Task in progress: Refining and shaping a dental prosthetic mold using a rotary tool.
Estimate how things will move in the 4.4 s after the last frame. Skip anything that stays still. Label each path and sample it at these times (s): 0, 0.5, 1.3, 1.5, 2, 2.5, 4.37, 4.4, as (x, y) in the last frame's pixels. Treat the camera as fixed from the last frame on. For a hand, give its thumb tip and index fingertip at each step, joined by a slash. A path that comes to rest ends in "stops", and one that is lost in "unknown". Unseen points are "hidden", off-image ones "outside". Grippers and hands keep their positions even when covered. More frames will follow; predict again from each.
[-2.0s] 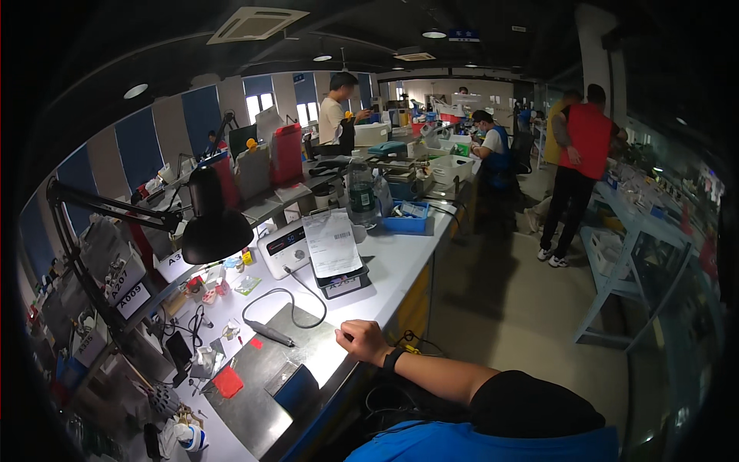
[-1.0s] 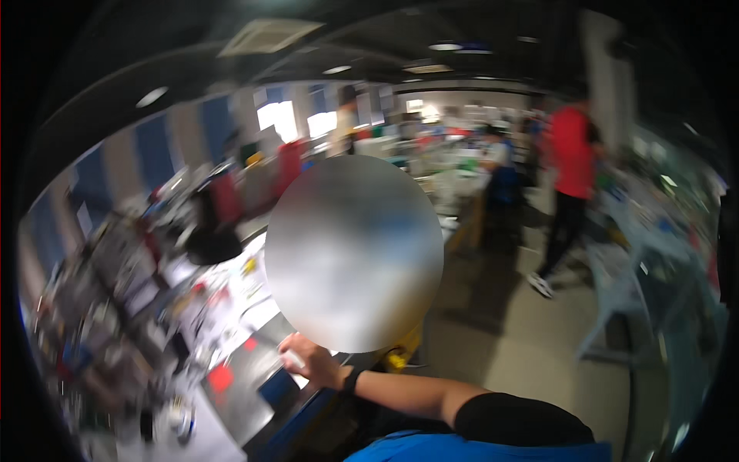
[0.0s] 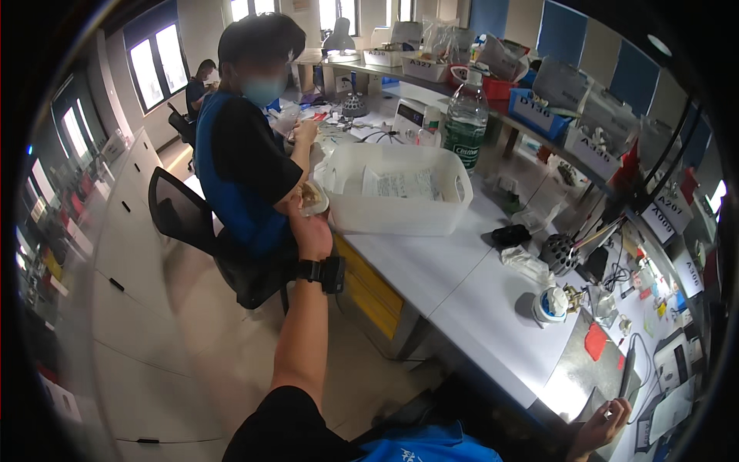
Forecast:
small plaster dental model: (312, 200) (343, 228) (343, 178) (346, 187) (349, 169) hidden hidden hidden
left hand: (292, 196)/(299, 185) (327, 219)/(337, 215) (351, 178)/(348, 181) (339, 191)/(335, 185) (332, 215)/(332, 198) (335, 194)/(336, 201) (346, 196)/(346, 204) (346, 196)/(346, 204)
right hand: (611, 404)/(612, 405) (611, 402)/(612, 403) (613, 401)/(613, 403) (613, 401)/(613, 401) (613, 405)/(617, 400) (615, 412)/(625, 400) stops

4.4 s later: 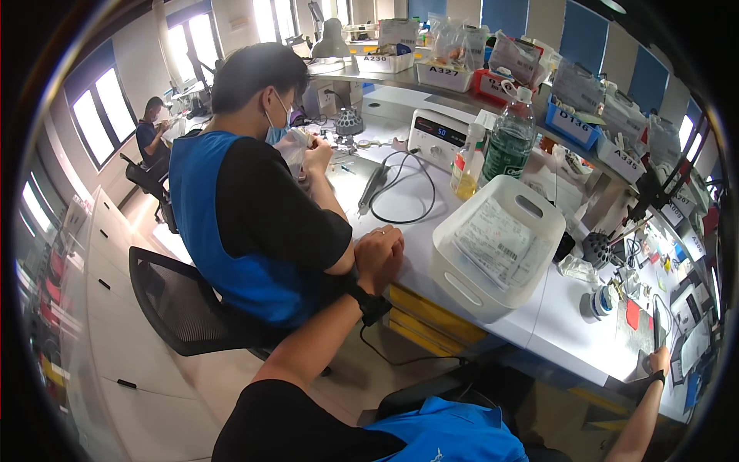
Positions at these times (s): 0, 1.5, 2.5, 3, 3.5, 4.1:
left hand: (397, 240)/(397, 249) (395, 239)/(396, 249) (396, 239)/(396, 247) (394, 237)/(395, 247) (394, 239)/(396, 244) (381, 244)/(380, 248)

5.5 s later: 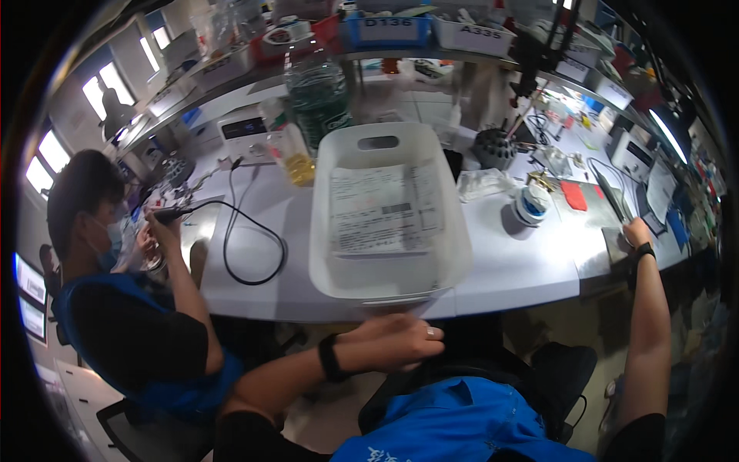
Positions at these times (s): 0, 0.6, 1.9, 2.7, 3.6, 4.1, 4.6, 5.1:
left hand: (416, 354)/(419, 350) (438, 361)/(437, 359) (433, 362)/(432, 359) (431, 360)/(433, 357) (434, 359)/(435, 355) (434, 359)/(434, 356) (435, 359)/(436, 354) (438, 359)/(440, 354)
right hand: (628, 225)/(633, 226) (634, 229)/(637, 229) (625, 235)/(629, 234) (627, 235)/(631, 234) (630, 229)/(633, 232) (631, 228)/(633, 233) (635, 218)/(635, 223) (639, 210)/(640, 202)

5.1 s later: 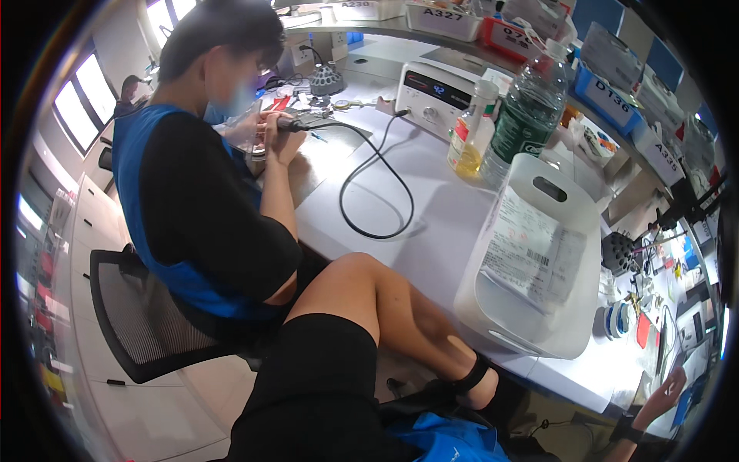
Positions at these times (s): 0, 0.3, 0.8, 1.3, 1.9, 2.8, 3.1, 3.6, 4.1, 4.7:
right hand: (675, 374)/(679, 368) (612, 393)/(622, 402) (533, 426)/(533, 450) (503, 442)/(535, 438) outside (572, 430)/(583, 444) outside/(557, 431) (664, 367)/(665, 351) (661, 370)/(665, 369) (655, 372)/(657, 363)

